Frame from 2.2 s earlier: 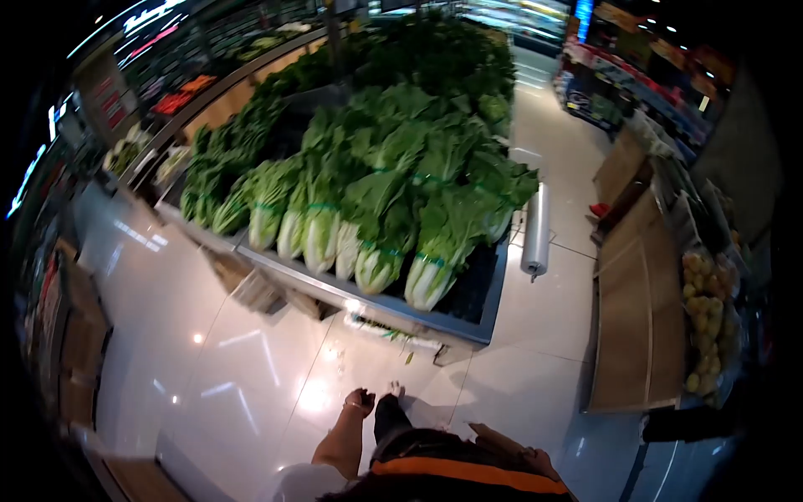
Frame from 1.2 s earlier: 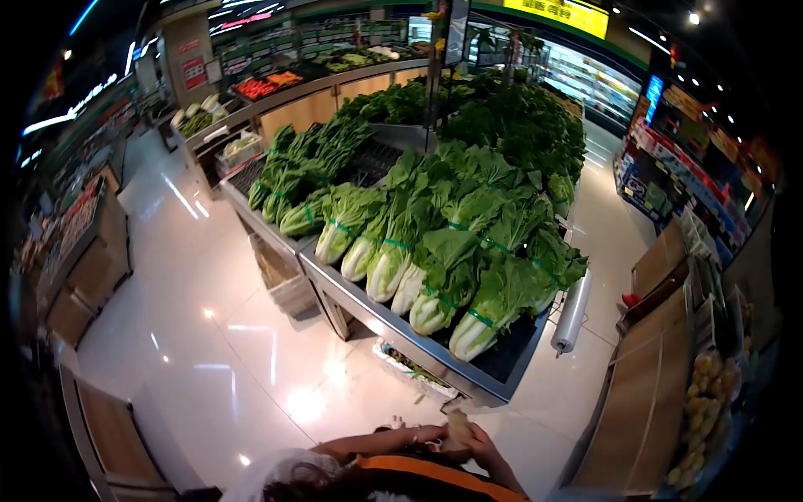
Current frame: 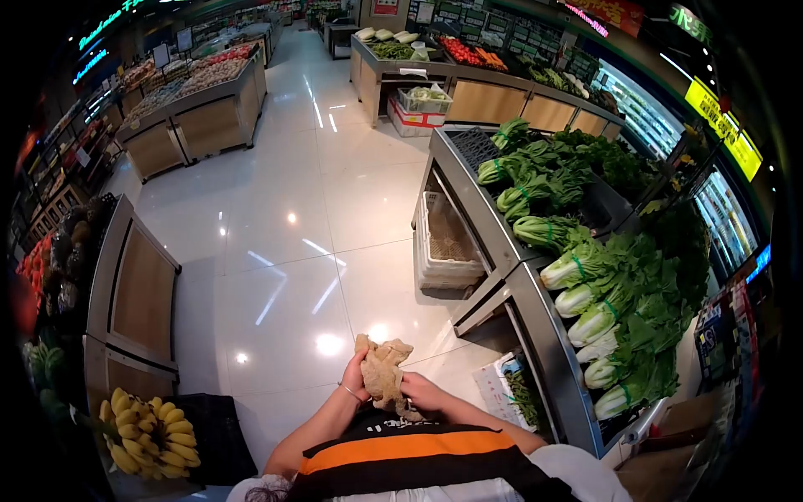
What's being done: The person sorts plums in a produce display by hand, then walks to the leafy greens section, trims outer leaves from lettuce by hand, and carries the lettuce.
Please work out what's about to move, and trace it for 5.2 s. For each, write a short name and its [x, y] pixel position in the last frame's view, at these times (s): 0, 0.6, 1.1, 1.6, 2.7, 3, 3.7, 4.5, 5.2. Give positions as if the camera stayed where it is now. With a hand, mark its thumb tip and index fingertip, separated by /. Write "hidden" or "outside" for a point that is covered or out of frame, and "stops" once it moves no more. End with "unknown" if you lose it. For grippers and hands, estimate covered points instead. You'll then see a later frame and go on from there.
tan cloth: [384, 370] [348, 219] [347, 141] [366, 101] [455, 72] [473, 83] [505, 101] [544, 123] [563, 132]
left hand: [367, 347]/[389, 350] [330, 210]/[338, 218] [331, 138]/[334, 143] [358, 99]/[357, 99] [451, 70]/[455, 74] [474, 77]/[475, 82] [506, 98]/[508, 102] [549, 121]/[545, 125] [566, 132]/[562, 133]
right hand: [392, 383]/[378, 382] [368, 204]/[363, 208] [364, 133]/[362, 136] [382, 102]/[385, 102] [453, 70]/[454, 74] [474, 81]/[472, 87] [513, 106]/[511, 109] [551, 114]/[551, 118] [580, 136]/[579, 141]

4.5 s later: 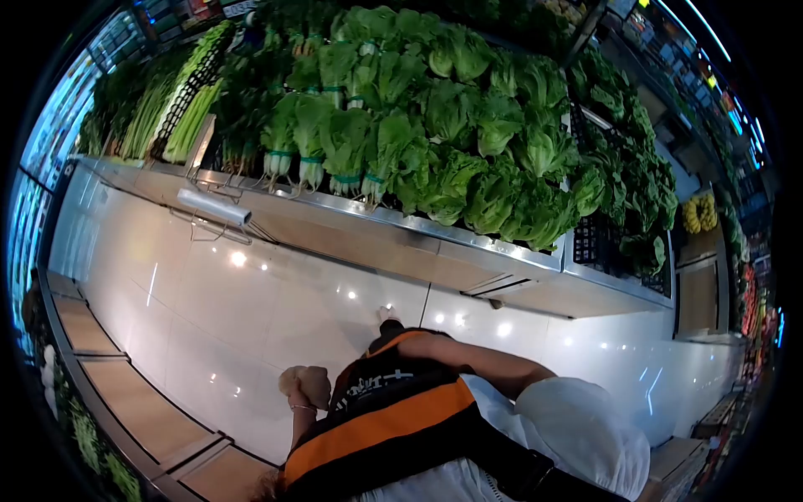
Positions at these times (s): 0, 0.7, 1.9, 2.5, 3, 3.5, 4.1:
tan cloth: [307, 383] [271, 329] [258, 314] [255, 298] [257, 294] [263, 303] [290, 270]
head of green lettuce: [422, 186] [422, 186] [423, 180] [402, 182] [422, 187] [394, 198] [396, 196]
left hand: [292, 377]/[304, 377] [264, 314]/[264, 328] [259, 308]/[253, 312] [260, 286]/[264, 289] [261, 287]/[265, 293] [269, 300]/[266, 299] [279, 258]/[285, 264]
right hand: [394, 359]/[389, 354] [404, 211]/[425, 208] [404, 188]/[429, 191] [398, 205]/[417, 191] [425, 194]/[396, 188] [424, 196]/[433, 182] [413, 208]/[419, 205]

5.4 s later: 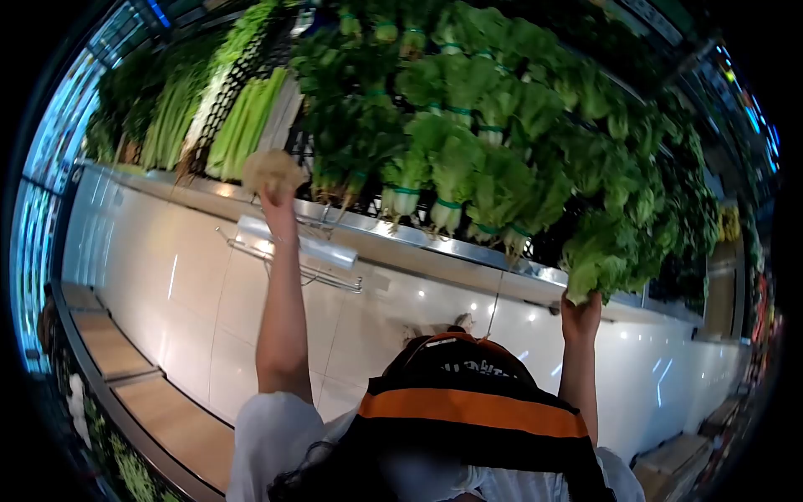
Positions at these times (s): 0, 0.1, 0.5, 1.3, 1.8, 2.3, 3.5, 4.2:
head of green lettuce: [597, 255] [598, 257] [576, 248] [589, 243] [564, 218] [582, 221] [590, 226] [571, 221]
bunch of loose outer lettuce leaves: hidden hidden hidden hidden [625, 241] [628, 246] [617, 232] [603, 236]
left hand: [301, 190]/[287, 187] [395, 233]/[387, 214] [566, 288]/[559, 262] [591, 246]/[594, 248] [574, 243]/[574, 236] [590, 247]/[587, 235] [597, 221]/[601, 216] [567, 241]/[568, 228]
right hand: [594, 287]/[588, 275] [594, 287]/[586, 274] [583, 281]/[587, 267] [615, 255]/[603, 251] [601, 254]/[601, 247] [604, 254]/[603, 249] [595, 263]/[603, 241] [591, 259]/[590, 249]

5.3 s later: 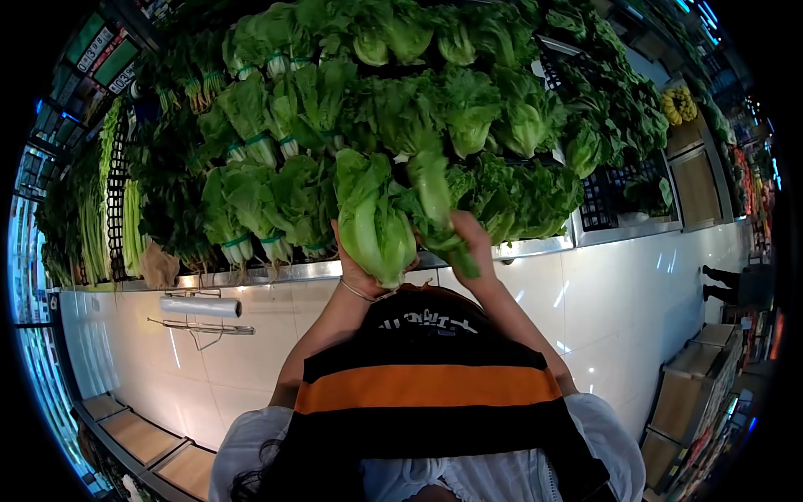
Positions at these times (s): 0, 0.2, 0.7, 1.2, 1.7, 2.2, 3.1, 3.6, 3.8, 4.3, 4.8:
head of green lettuce: [374, 220] [369, 217] [357, 210] [367, 212] [376, 213] [400, 213] [448, 243] [434, 248] [391, 206] [391, 209] [366, 207]
bunch of loose outer lettuce leaves: [435, 211] [435, 225] [437, 209] [427, 260] [432, 246] [456, 226] [492, 246] [482, 228] [463, 246] [430, 279] [470, 224]
left hand: [327, 219]/[388, 203] [324, 218]/[388, 201] [314, 206]/[392, 200] [326, 201]/[400, 200] [336, 200]/[400, 190] [348, 207]/[407, 203] [435, 278]/[411, 218] [433, 275]/[413, 223] [385, 257]/[395, 209] [390, 259]/[390, 217] [364, 254]/[395, 200]
right hand: [446, 235]/[442, 216] [422, 254]/[418, 227] [458, 204]/[456, 201] [429, 243]/[423, 226] [420, 222]/[404, 215] [449, 210]/[428, 207] [475, 208]/[464, 187] [482, 211]/[447, 194] [461, 214]/[453, 199] [435, 250]/[447, 231] [485, 223]/[467, 216]

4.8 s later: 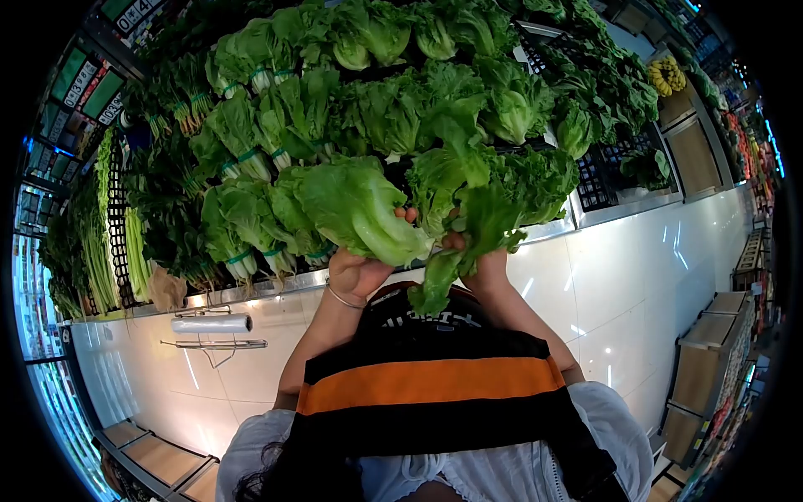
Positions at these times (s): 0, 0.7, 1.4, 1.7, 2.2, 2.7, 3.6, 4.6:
head of green lettuce: [358, 211] [388, 221] [589, 284] [653, 320] [682, 361] [670, 417] [662, 460] [612, 493]
bunch of loose outer lettuce leaves: [462, 216] [445, 307] [528, 326] [584, 346] [609, 418] [574, 466] [566, 465] [566, 465]
left hand: [360, 256]/[386, 200] [363, 213]/[408, 209] [593, 284]/[600, 286] [654, 318]/[652, 322] [684, 355]/[677, 366] [667, 420]/[660, 424] [667, 457]/[663, 462] [625, 487]/[615, 492]
right hand: [479, 214]/[460, 209] [463, 298]/[456, 262] [600, 327]/[612, 301] [649, 356]/[656, 344] [644, 433]/[645, 433] [598, 479]/[592, 486] [592, 487]/[582, 484] outside

